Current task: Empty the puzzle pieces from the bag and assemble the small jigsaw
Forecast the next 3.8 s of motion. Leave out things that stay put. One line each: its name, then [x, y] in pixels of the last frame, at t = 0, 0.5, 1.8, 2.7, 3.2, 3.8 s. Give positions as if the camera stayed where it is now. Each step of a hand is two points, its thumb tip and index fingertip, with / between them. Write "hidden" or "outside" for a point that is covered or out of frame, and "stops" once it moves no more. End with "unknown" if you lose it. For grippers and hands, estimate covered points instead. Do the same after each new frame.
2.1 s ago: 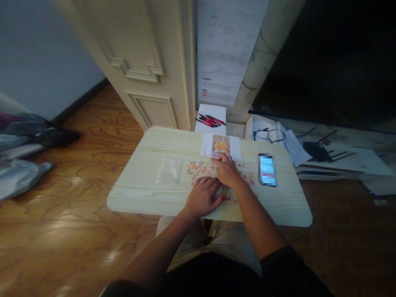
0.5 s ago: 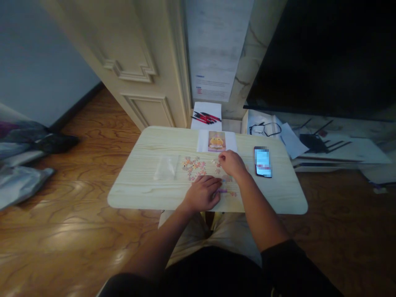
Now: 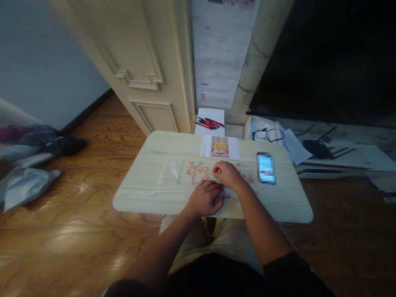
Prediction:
small jigsaw piece: [215, 170] [223, 177] [222, 171] [226, 171] [227, 171] [223, 178]
left hand: [221, 199]/[226, 192] [216, 191]/[218, 191] [213, 187]/[216, 179] [220, 196]/[224, 187] [221, 197]/[226, 188] [219, 200]/[225, 195]
right hand: [216, 172]/[215, 173] [225, 178]/[223, 178] [226, 174]/[223, 171] [227, 175]/[226, 174] [232, 174]/[226, 172] [225, 178]/[221, 178]

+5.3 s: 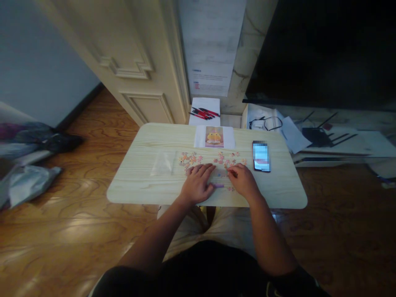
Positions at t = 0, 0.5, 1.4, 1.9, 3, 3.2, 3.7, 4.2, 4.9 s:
left hand: [214, 185]/[217, 168] [211, 180]/[215, 169] [209, 176]/[212, 171] [207, 169]/[211, 166] [214, 173]/[215, 168] [214, 172]/[216, 170] [211, 171]/[213, 170] [209, 178]/[217, 175] [203, 182]/[210, 176]

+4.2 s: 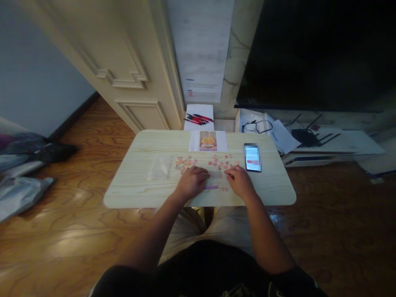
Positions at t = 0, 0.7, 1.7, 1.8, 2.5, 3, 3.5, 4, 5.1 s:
left hand: [204, 180]/[211, 177] [198, 184]/[205, 178] [204, 190]/[209, 176] [205, 190]/[209, 174] [203, 189]/[206, 173] [200, 188]/[203, 178] [200, 187]/[202, 180] [200, 179]/[204, 175] [205, 176]/[204, 174]
right hand: [229, 175]/[224, 172] [222, 178]/[215, 175] [220, 180]/[212, 175] [220, 180]/[212, 175] [221, 178]/[212, 175] [220, 179]/[212, 176] [219, 180]/[210, 176] [217, 182]/[209, 177] [215, 182]/[208, 174]

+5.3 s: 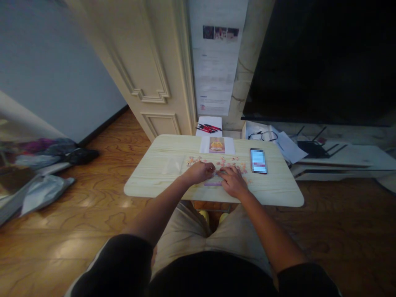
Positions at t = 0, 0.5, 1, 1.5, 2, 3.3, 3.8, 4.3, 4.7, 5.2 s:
left hand: [212, 174]/[213, 171] [211, 172]/[213, 171] [214, 173]/[214, 174] [211, 173]/[216, 171] [214, 179]/[218, 178] [209, 175]/[214, 173] [218, 175]/[217, 176] [216, 172]/[216, 172] [219, 174]/[222, 170] [217, 176]/[223, 173]
right hand: [223, 180]/[216, 173] [223, 180]/[217, 172] [224, 179]/[217, 172] [225, 179]/[218, 172] [225, 179]/[219, 173] [226, 179]/[219, 173] [227, 178]/[219, 172] [229, 178]/[220, 172] stops

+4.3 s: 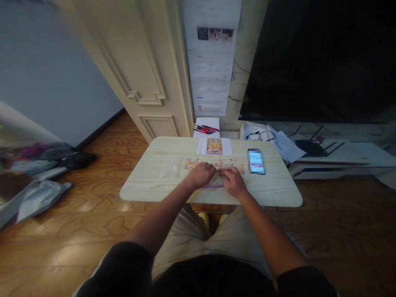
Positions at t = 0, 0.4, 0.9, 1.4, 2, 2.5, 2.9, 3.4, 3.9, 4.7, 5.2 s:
left hand: [213, 174]/[214, 174] [216, 176]/[220, 172] [215, 178]/[220, 174] [215, 180]/[218, 178] [213, 176]/[217, 176] [214, 170]/[215, 172] [208, 182]/[210, 182] [207, 181]/[211, 171] [207, 183]/[212, 173] stops
right hand: [227, 179]/[218, 174] [229, 176]/[222, 173] [226, 178]/[220, 175] [219, 174]/[222, 174] [225, 174]/[228, 174] [217, 172]/[214, 170] [225, 178]/[222, 179] [215, 178]/[213, 176] [215, 178]/[214, 177] [221, 172]/[220, 173] [221, 172]/[220, 172]

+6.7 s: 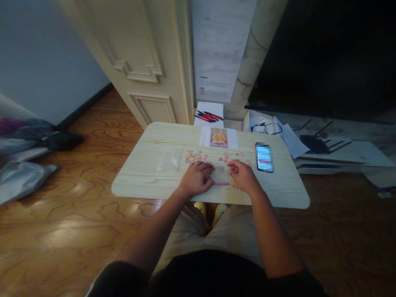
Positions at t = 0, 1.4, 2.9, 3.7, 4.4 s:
small jigsaw piece: [230, 167] [221, 169] hidden hidden hidden
right hand: [231, 171]/[227, 166] [223, 170]/[221, 169] [226, 170]/[225, 170] [230, 176]/[222, 173] [239, 176]/[234, 172]

